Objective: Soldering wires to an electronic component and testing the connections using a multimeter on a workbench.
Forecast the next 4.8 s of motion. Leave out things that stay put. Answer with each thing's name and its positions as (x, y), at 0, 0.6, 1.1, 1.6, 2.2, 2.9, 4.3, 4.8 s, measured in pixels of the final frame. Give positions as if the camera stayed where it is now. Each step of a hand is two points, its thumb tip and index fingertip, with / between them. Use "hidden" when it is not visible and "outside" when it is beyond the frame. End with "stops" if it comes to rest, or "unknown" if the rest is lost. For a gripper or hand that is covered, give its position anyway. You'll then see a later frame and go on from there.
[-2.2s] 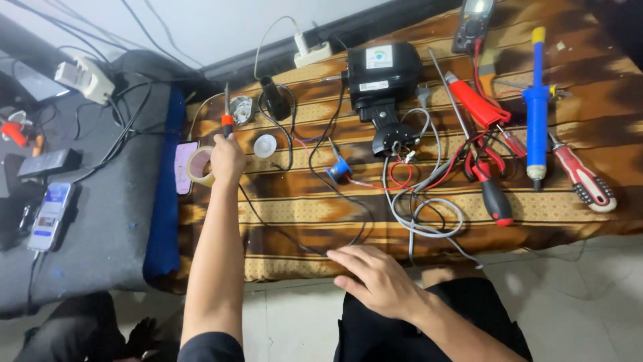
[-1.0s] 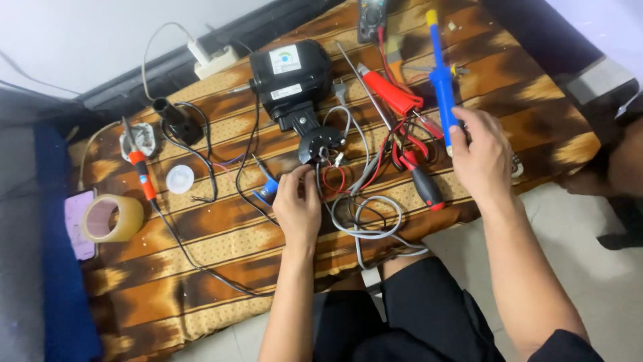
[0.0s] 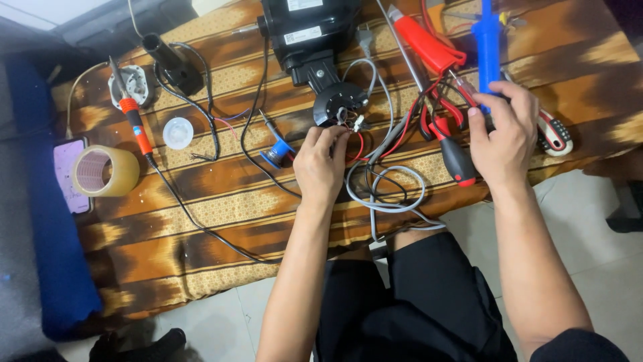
orange-handled wire cutters: (432, 14) (432, 14) (432, 14) (432, 14) (442, 21) (494, 68) (365, 144) (361, 145)
right hand: (475, 108)/(476, 96) (474, 109)/(476, 96) (477, 107)/(478, 99) (455, 45)/(446, 25) (453, 13)/(448, 29) (524, 76)/(509, 108) (367, 153)/(377, 155) (356, 155)/(373, 155)

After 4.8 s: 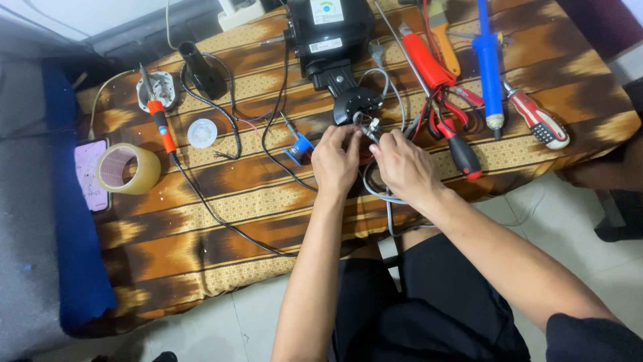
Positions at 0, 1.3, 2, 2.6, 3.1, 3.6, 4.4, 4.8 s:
orange-handled wire cutters: (377, 143) (383, 146) (383, 146) (380, 144) (380, 137) (403, 128) (440, 114) (440, 114)
right hand: (372, 152)/(386, 153) (380, 150)/(396, 163) (380, 149)/(395, 162) (376, 150)/(390, 159) (376, 146)/(387, 155) (403, 121)/(402, 104) (375, 130)/(375, 125) (374, 129)/(371, 119)

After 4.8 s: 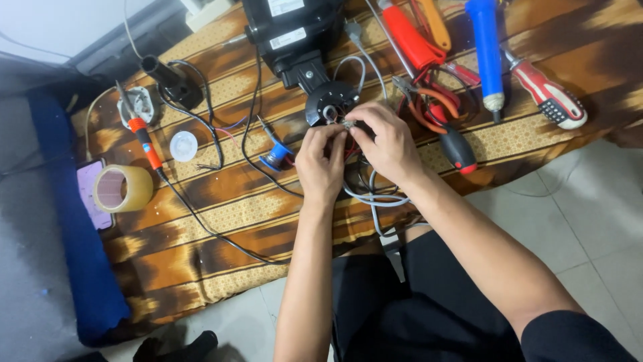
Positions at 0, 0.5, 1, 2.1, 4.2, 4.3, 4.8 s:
orange soldering iron: (139, 129) (139, 129) (139, 129) (139, 129) (139, 129) (139, 129) (114, 137)
left hand: (344, 132)/(343, 127) (342, 132)/(341, 127) (343, 134)/(343, 130) (334, 130)/(331, 125) (215, 238)/(220, 237) (156, 183)/(156, 186) (136, 153)/(125, 162)
right hand: (352, 126)/(345, 118) (348, 130)/(348, 130) (349, 128)/(353, 129) (354, 129)/(353, 125) unknown

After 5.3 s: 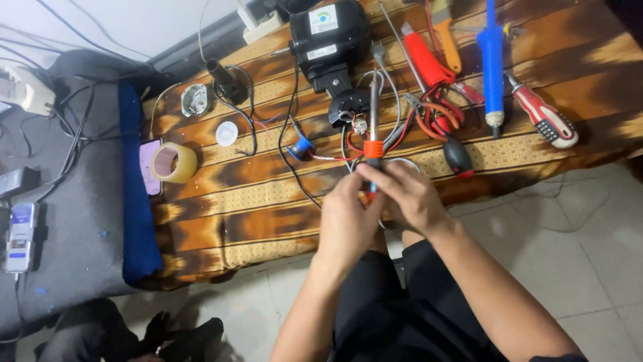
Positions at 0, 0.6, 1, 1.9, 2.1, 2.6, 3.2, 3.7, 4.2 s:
orange soldering iron: (374, 156) (419, 122) (432, 114) (423, 131) (422, 132) stops
blue solder spool: (300, 149) (303, 152) (327, 159) (333, 156) stops
left hand: (384, 193)/(373, 178) (314, 156)/(297, 144) (335, 163)/(320, 151) (331, 142)/(325, 140) (331, 142)/(326, 141) stops
right hand: (375, 186)/(357, 169) (431, 138)/(426, 113) (447, 113)/(437, 103) (442, 120)/(433, 127) (441, 119)/(431, 127) (439, 120)/(431, 128) (439, 121)/(428, 128) stops

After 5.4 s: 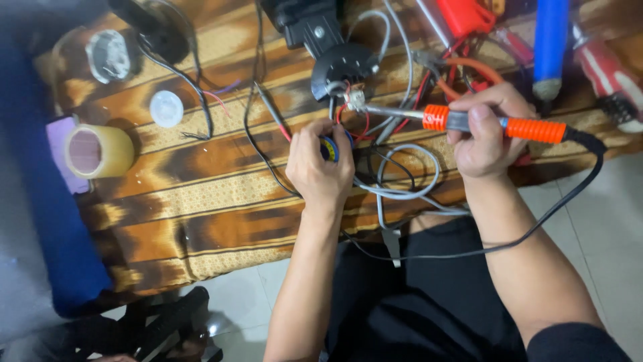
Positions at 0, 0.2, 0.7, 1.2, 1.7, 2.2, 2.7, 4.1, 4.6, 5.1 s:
orange soldering iron: (446, 120) (469, 115) (513, 78) (573, 58) outside outside outside outside (633, 59) (633, 55)
orange-handled wire cutters: (457, 72) (457, 72) (457, 72) (457, 72) (457, 72) (457, 72) (489, 56) (465, 56) stops
blue solder spool: (335, 148) (299, 154) (274, 136) stops
red-handled needle-nose pliers: (472, 85) (472, 85) (472, 85) (472, 85) (472, 85) (472, 85) (460, 85) (434, 121) (342, 161) (305, 165)
left hand: (334, 125)/(331, 126) (297, 136)/(289, 135) (332, 119)/(336, 107) (384, 162)/(382, 148) (477, 131)/(463, 111) (462, 119)/(434, 115) (470, 82)/(457, 77) (448, 163)/(417, 133) (322, 175)/(326, 173) (306, 173)/(315, 179)
right hand: (484, 105)/(459, 107) (510, 109)/(483, 109) (544, 106)/(522, 70) (544, 96)/(577, 51) outside outside (616, 99)/outside (627, 87)/(642, 49) (617, 90)/(619, 55) (623, 89)/(614, 53)

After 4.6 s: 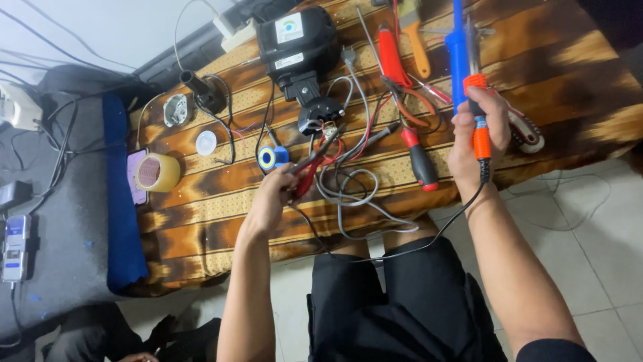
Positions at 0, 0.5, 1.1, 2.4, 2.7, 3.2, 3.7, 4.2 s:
orange soldering iron: (475, 92) (471, 89) (470, 89) (455, 99) (432, 120) (388, 131) stops
red-handled needle-nose pliers: (310, 168) (284, 170) (285, 168) (303, 171) stops
left hand: (296, 177)/(301, 178) (284, 175)/(294, 182) (285, 171)/(289, 176) (306, 181)/(299, 183) (306, 180)/(300, 184) (309, 181)/(302, 188) stops
right hand: (468, 111)/(472, 90) (465, 108)/(468, 89) (465, 107)/(468, 89) (455, 118)/(454, 98) (445, 126)/(444, 114) (396, 125)/(389, 123) (392, 129)/(386, 128) (392, 129)/(387, 129)

